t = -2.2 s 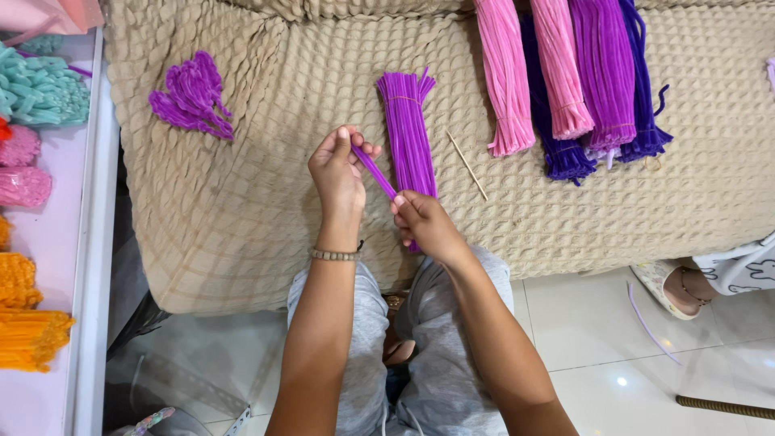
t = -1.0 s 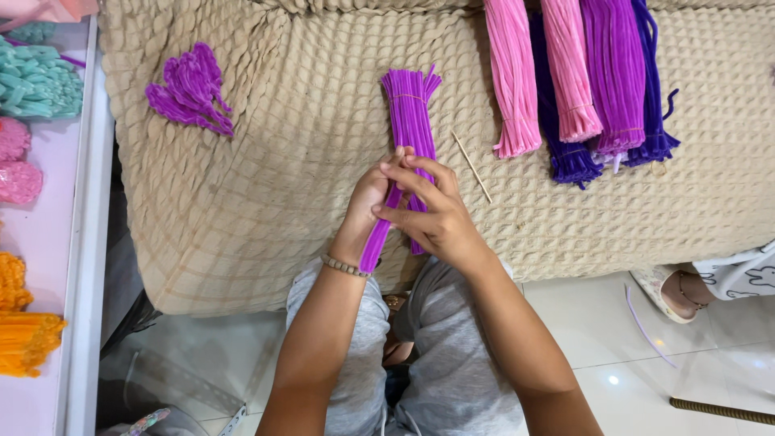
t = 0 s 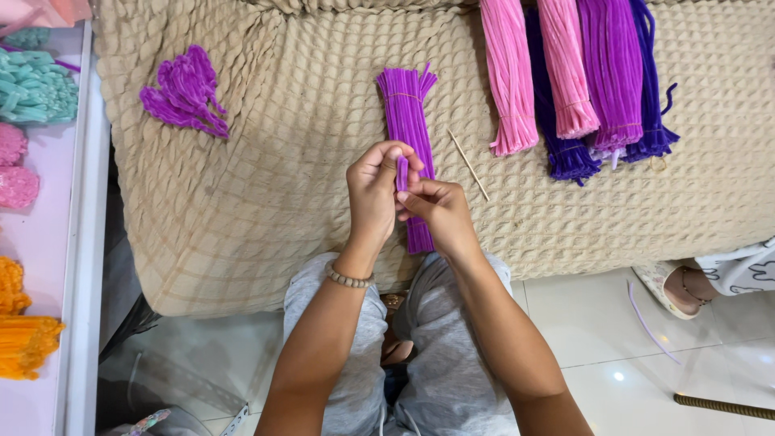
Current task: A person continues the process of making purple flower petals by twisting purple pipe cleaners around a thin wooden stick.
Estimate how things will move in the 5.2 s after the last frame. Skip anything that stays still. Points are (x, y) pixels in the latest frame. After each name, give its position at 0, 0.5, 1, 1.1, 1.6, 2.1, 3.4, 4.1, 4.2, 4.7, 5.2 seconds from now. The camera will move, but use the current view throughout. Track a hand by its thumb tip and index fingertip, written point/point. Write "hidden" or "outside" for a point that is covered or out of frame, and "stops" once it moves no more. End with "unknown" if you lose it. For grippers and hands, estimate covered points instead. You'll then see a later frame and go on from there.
folded purple pipe cleaners: (402, 174) (407, 177) (394, 178) (393, 178) (384, 158) (378, 143) hidden (400, 141) (395, 133) (400, 155) (403, 169)
tied bundle of purple pipe cleaners: (412, 148) (412, 148) (412, 148) (412, 148) (412, 148) (408, 165) (411, 153) (399, 171) (395, 174) (385, 184) (385, 184)
single purple pipe cleaner: hidden hidden hidden hidden hidden hidden hidden (694, 119) (648, 143) (488, 171) (458, 152)
left hand: (397, 144)/(412, 149) (397, 143)/(416, 142) (354, 146)/(365, 148) (352, 147)/(362, 149) (424, 196)/(441, 149) (406, 143)/(391, 148) (435, 156)/(413, 133) (431, 147)/(404, 124) (428, 130)/(403, 116) (402, 128)/(418, 111) (419, 142)/(424, 124)
right hand: (397, 194)/(395, 197) (405, 189)/(401, 191) (397, 183)/(404, 175) (396, 183)/(403, 177) (429, 179)/(435, 173) (401, 180)/(420, 165) (460, 65)/(461, 78) (722, 74)/(713, 60) (647, 97)/(644, 84) (434, 137)/(433, 132) (421, 141)/(424, 134)

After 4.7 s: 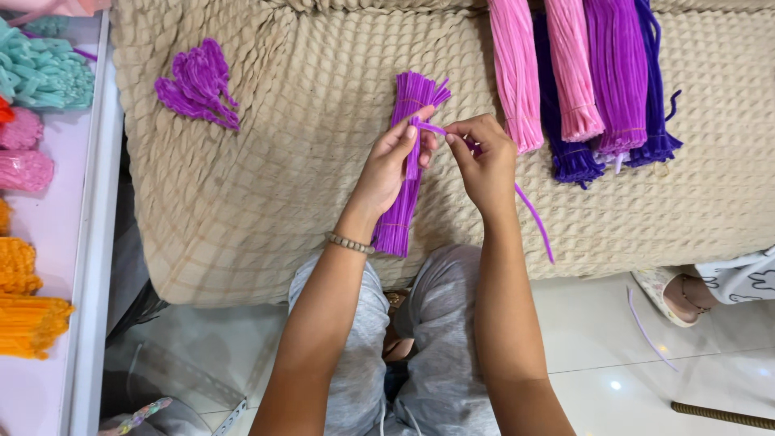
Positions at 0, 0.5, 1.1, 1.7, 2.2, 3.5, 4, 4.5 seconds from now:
folded purple pipe cleaners: (413, 151) (414, 165) hidden hidden (368, 151) hidden hidden hidden
single purple pipe cleaner: (499, 170) (469, 150) (434, 140) (434, 149) (402, 130) (435, 188) (438, 192) (467, 159)
left hand: (415, 125)/(431, 109) (432, 139)/(437, 121) (431, 136)/(445, 132) (407, 129)/(422, 132) (360, 116)/(374, 114) (438, 174)/(434, 187) (442, 174)/(439, 184) (463, 166)/(468, 186)
right hand: (447, 135)/(446, 130) (434, 139)/(438, 131) (437, 141)/(445, 133) (435, 159)/(433, 158) (496, 129)/(492, 125) (444, 121)/(437, 108) (452, 115)/(432, 118) (571, 76)/(544, 76)

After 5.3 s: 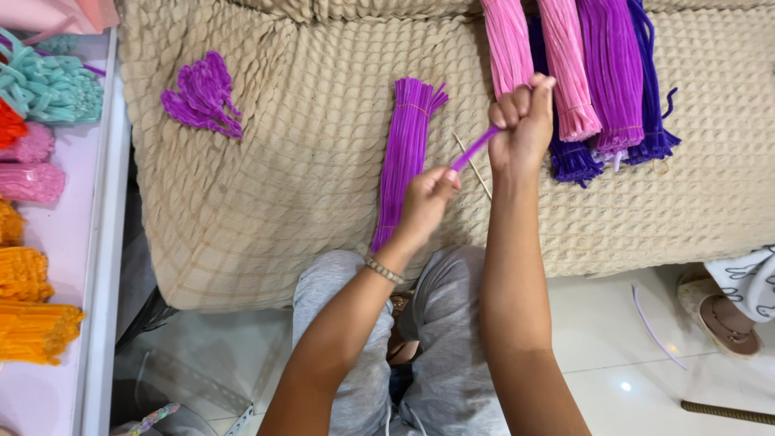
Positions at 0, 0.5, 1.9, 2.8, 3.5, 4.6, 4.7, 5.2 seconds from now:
single purple pipe cleaner: (461, 162) (436, 141) (485, 143) (426, 204) (446, 127) (426, 150) (416, 147) (376, 114)
left hand: (453, 176)/(461, 192) (432, 151)/(441, 163) (441, 168)/(436, 194) (422, 205)/(421, 218) (438, 132)/(450, 144) (417, 136)/(431, 157) (408, 134)/(422, 149) (370, 107)/(377, 112)
right hand: (556, 81)/(533, 81) (456, 172)/(451, 182) (452, 164)/(434, 151) (440, 198)/(438, 201) (459, 124)/(449, 141) (422, 152)/(421, 150) (419, 153)/(415, 149) (522, 114)/(479, 113)

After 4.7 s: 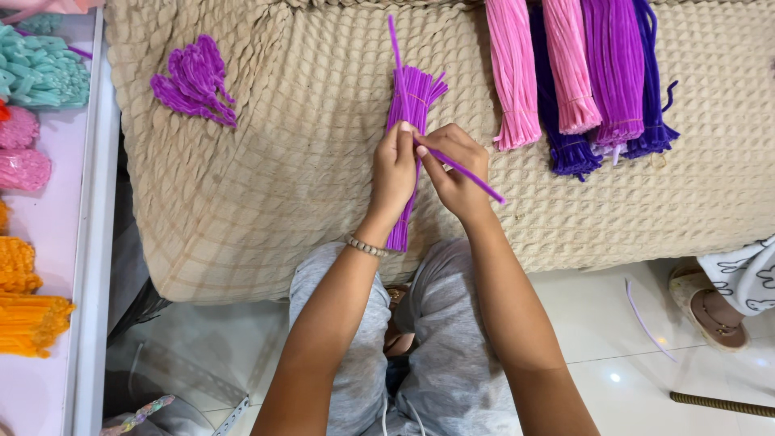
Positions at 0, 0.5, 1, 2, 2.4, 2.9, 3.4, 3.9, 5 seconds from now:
single purple pipe cleaner: (413, 138) (372, 104) (366, 116) (380, 119) (402, 126) (420, 133) (426, 134) (427, 137) (423, 142)
thin wooden stick: (473, 157) (473, 157) (482, 118) (427, 187) (491, 122) (498, 116) (497, 120) (474, 119) (447, 159)
left hand: (404, 124)/(418, 140) (366, 96)/(373, 102) (360, 108)/(362, 120) (386, 113)/(386, 128) (405, 118)/(405, 131) (417, 128)/(417, 138) (426, 131)/(424, 141) (427, 137)/(423, 145) (425, 142)/(421, 152)
right hand: (416, 144)/(412, 140) (520, 106)/(477, 104) (485, 118)/(474, 117) (438, 191)/(427, 200) (498, 126)/(481, 122) (506, 123)/(494, 122) (503, 126)/(493, 127) (490, 129)/(472, 125) (460, 161)/(441, 167)

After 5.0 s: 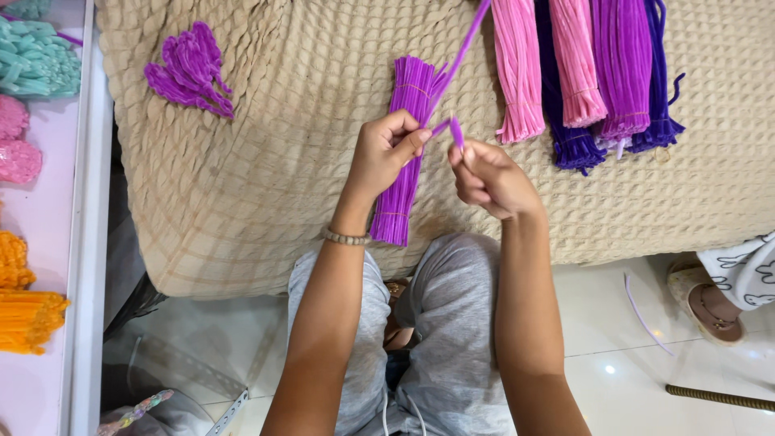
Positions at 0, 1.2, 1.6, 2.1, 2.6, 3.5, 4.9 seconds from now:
folded purple pipe cleaners: hidden hidden (400, 159) (397, 159) (408, 160) (463, 134) (285, 91)
single purple pipe cleaner: (427, 131) (414, 140) (420, 117) (411, 119) (419, 120) (439, 130) (336, 117)
thin wooden stick: (460, 145) (434, 175) (443, 150) (434, 151) (430, 153) (491, 139) (447, 142)
left hand: (430, 132)/(426, 141) (420, 143)/(409, 145) (412, 115)/(418, 121) (407, 114)/(414, 117) (416, 118)/(423, 115) (413, 122)/(433, 120) (315, 111)/(330, 81)
right hand: (465, 151)/(445, 157) (439, 178)/(441, 196) (450, 152)/(431, 158) (427, 155)/(427, 156) (415, 159)/(431, 162) (477, 128)/(469, 123) (447, 145)/(424, 137)

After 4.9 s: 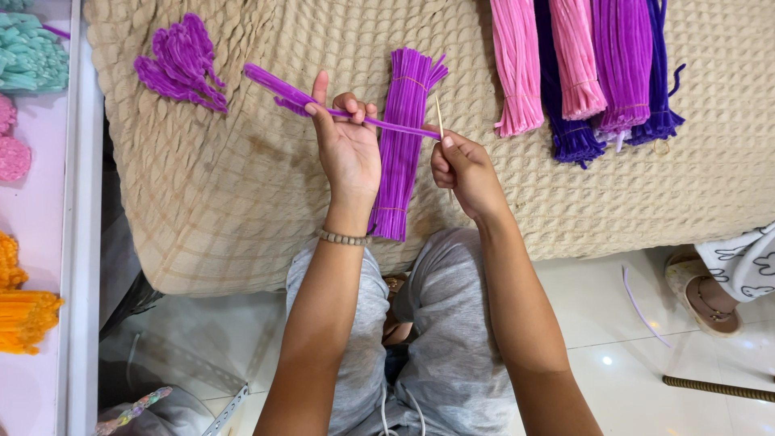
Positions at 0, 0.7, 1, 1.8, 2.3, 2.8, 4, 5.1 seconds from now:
folded purple pipe cleaners: (276, 85) (302, 64) (381, 59) (412, 76) (426, 80) (436, 90) (440, 100) (443, 88)
single purple pipe cleaner: (329, 111) (347, 108) (379, 116) (405, 123) (416, 124) (423, 128) (424, 132) (419, 123)
thin wooden stick: (442, 136) (455, 124) (411, 210) (510, 115) (509, 102) (496, 111) (471, 138) (441, 161)
left hand: (307, 105)/(323, 74) (330, 99)/(356, 72) (375, 96)/(405, 94) (409, 113)/(426, 103) (425, 115)/(446, 108) (428, 129)/(450, 112) (430, 130)/(451, 131) (424, 121)/(439, 134)
right hand: (442, 139)/(420, 131) (458, 129)/(438, 136) (427, 212)/(415, 222) (502, 124)/(496, 131) (509, 114)/(494, 119) (497, 115)/(482, 130) (474, 135)/(462, 150) (440, 162)/(433, 172)

